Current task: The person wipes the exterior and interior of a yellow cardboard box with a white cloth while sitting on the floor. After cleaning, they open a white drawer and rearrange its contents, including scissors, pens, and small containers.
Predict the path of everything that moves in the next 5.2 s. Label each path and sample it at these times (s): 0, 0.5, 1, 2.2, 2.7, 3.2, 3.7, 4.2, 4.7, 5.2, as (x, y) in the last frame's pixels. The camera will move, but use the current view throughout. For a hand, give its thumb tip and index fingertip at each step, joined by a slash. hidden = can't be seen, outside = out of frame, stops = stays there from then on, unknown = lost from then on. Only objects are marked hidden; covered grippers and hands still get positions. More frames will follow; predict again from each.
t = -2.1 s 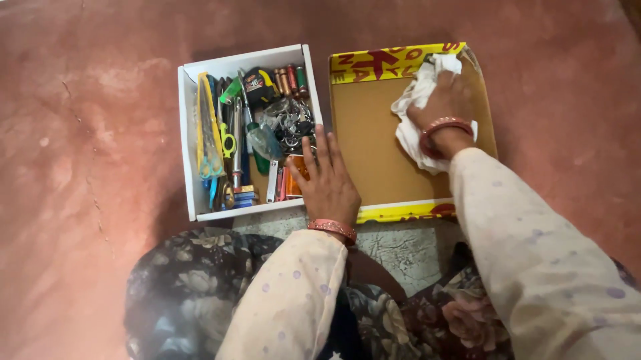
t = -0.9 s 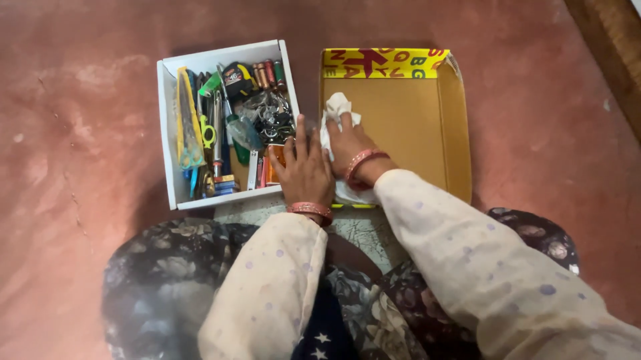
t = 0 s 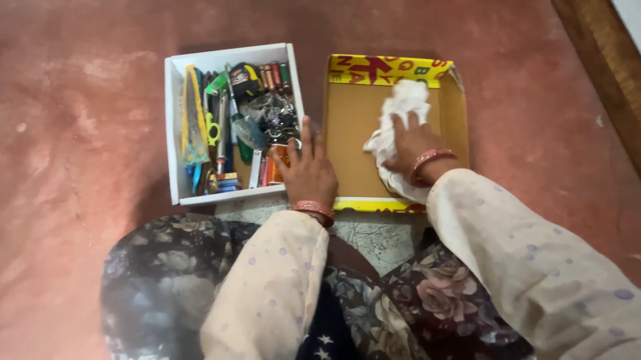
white cloth: (398, 128) (365, 103) (432, 137) (356, 157) (378, 155) (361, 136) (385, 115) (432, 124) (366, 168) (538, 44)
yellow cardboard box: (395, 134) (395, 134) (395, 134) (395, 134) (395, 134) (395, 134) (395, 134) (395, 134) (395, 134) (422, 108)
left hand: (323, 158)/(316, 130) (327, 159)/(321, 131) (326, 160)/(318, 132) (346, 155)/(331, 148) (342, 157)/(333, 131) (339, 158)/(333, 131) (337, 161)/(332, 136) (333, 159)/(327, 135) (337, 162)/(328, 167) (344, 139)/(339, 141)
right hand: (386, 159)/(394, 116) (374, 114)/(364, 87) (433, 141)/(437, 122) (349, 172)/(348, 130) (391, 165)/(374, 150) (356, 182)/(345, 139) (382, 148)/(393, 108) (430, 114)/(440, 99) (382, 153)/(386, 137) (505, 35)/(523, 22)

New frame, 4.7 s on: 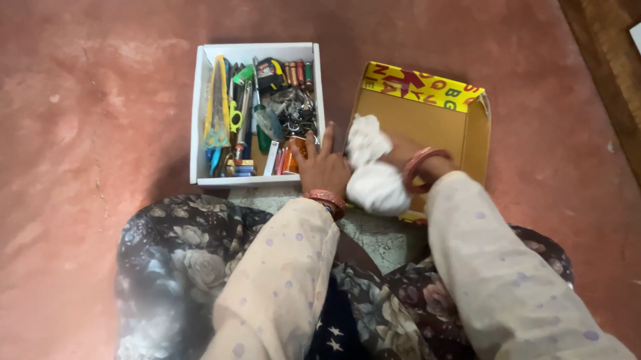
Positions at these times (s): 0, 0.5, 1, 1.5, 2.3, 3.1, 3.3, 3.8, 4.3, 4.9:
white cloth: (373, 168) (546, 65) (494, 88) (473, 89) (513, 76) (495, 149) stops
yellow cardboard box: (418, 143) (431, 112) (398, 32) (429, 57) (372, 77) (416, 111) (429, 87) stops
white drawer: (258, 115) (258, 115) (258, 115) (258, 115) (258, 115) (258, 115) (258, 115) (280, 116) (306, 107) (306, 110)
left hand: (346, 159)/(336, 165) (355, 137)/(350, 139) (392, 77)/(418, 34) (359, 104)/(384, 44) (329, 101)/(307, 80) (354, 139)/(354, 108) (288, 120)/(290, 95) (235, 129)/(224, 118) (255, 121)/(255, 110) (271, 114)/(256, 98)
right hand: (388, 157)/(394, 143) (516, 57)/(534, 47) (484, 67)/(504, 52) (465, 63)/(486, 46) (515, 75)/(552, 57) (359, 185)/(364, 153) (355, 157)/(350, 120) (330, 167)/(335, 167) (364, 158)/(371, 144) (345, 123)/(342, 107)

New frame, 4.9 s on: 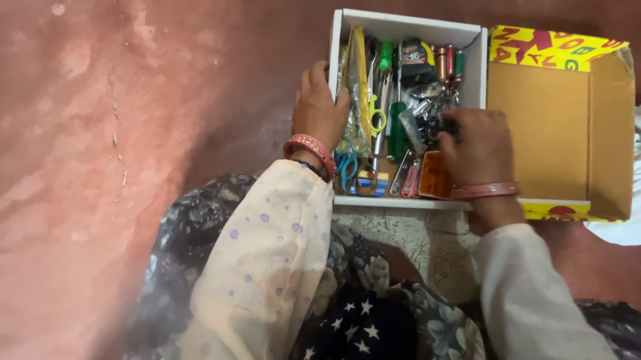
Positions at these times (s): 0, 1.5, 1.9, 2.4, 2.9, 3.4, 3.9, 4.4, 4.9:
left hand: (343, 92)/(327, 65) (411, 151)/(415, 144) stops
right hand: (439, 133)/(442, 113) (447, 75)/(455, 60) (449, 84)/(464, 63) (468, 88)/(486, 60) (460, 91)/(486, 41) (452, 90)/(488, 41) (449, 88)/(479, 39) (446, 80)/(468, 43) (451, 85)/(477, 41)

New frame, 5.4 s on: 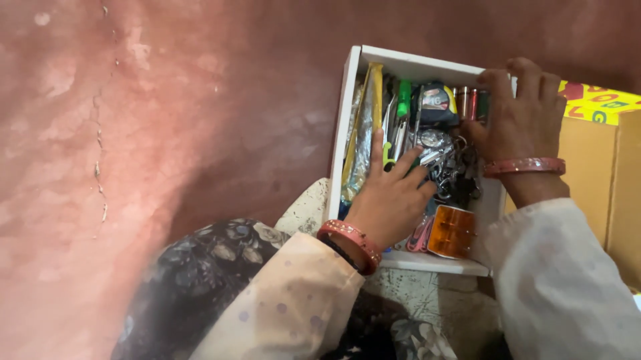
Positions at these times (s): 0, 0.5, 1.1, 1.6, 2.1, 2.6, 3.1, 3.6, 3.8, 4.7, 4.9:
yellow cardboard box: (591, 175) (591, 175) (591, 175) (591, 175) (591, 175) (573, 175) (618, 166) (613, 171) (611, 170) (602, 161) (624, 182)
bright green cutter: (404, 98) (401, 96) (420, 124) (401, 136) (406, 132) stops
left hand: (417, 197)/(422, 190) (426, 205)/(424, 167) (374, 125)/(372, 122) (369, 135)/(362, 118) (383, 154)/(363, 97) (391, 159)/(376, 101) (399, 193)/(404, 150) (399, 220)/(393, 221) (423, 213)/(403, 213) (409, 207)/(403, 201) (407, 209)/(400, 206)
right hand: (467, 126)/(485, 89) (399, 111)/(394, 98) (440, 139)/(447, 135) (401, 169)/(411, 143) (513, 174)/(514, 156) (492, 237)/(489, 220) (534, 217)/(538, 207) (530, 226)/(537, 221) (529, 223)/(535, 218) (530, 214)/(516, 203) (517, 233)/(505, 213)

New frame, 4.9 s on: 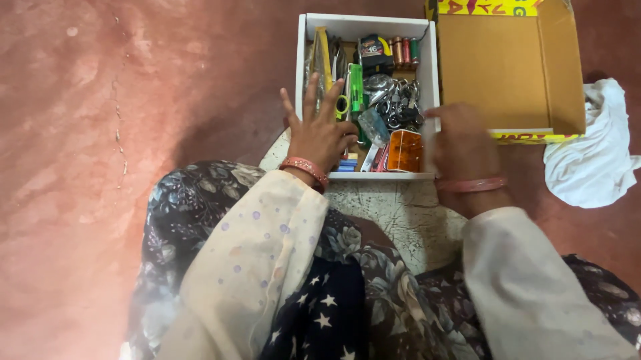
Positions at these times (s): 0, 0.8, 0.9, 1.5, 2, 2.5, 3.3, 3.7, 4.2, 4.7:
small orange container: (405, 151) (405, 151) (405, 151) (405, 151) (405, 151) (405, 151) (405, 151) (405, 151) (420, 136) (416, 149)
left hand: (356, 142)/(350, 140) (354, 133)/(350, 120) (348, 124)/(346, 113) (345, 133)/(339, 130) (343, 129)/(342, 123) (340, 130)/(343, 112) (359, 145)/(372, 124) (358, 146)/(369, 126) (368, 151)/(379, 131) (396, 157)/(386, 149)
right hand: (442, 138)/(428, 122) (371, 148)/(377, 137) (364, 147)/(367, 135) (354, 131)/(354, 127) (357, 130)/(353, 124) (396, 102)/(392, 97) (424, 114)/(420, 101) (436, 128)/(428, 120) (430, 136)/(432, 133) (430, 143)/(427, 139)

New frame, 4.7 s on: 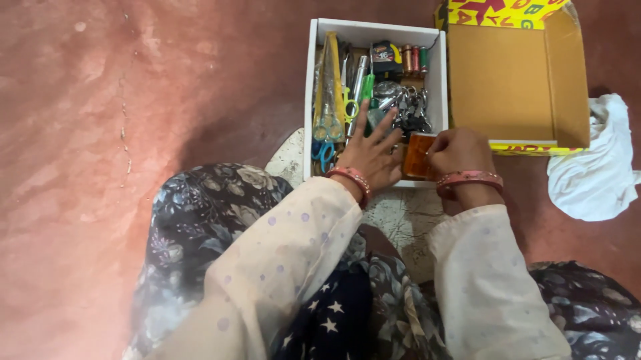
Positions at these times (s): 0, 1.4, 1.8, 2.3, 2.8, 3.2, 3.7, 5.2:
small orange container: (421, 156) hidden hidden (404, 148) stops
green-handled screwdriver: (372, 111) (372, 111) (372, 111) (364, 135) (369, 104) (320, 109) hidden (312, 109)
scissors in yellow-edged plastic pouch: (329, 88) (329, 88) (329, 88) (329, 88) (329, 88) (332, 78) (328, 77) (323, 72)
small clear plastic packet: (379, 120) (371, 123) (381, 92) stops
left hand: (400, 164)/(390, 156) (357, 139)/(345, 105) (347, 134)/(343, 105) (348, 137)/(343, 104) (291, 117)/(289, 94) (315, 119)/(314, 93) (323, 124)/(324, 92) (329, 133)/(328, 113)
right hand: (435, 150)/(432, 147) (382, 134)/(381, 117) (379, 121)/(368, 102) (366, 121)/(377, 104) (375, 88)/(387, 70) (332, 115)/(332, 91) (342, 128)/(333, 107) (341, 107)/(346, 111)

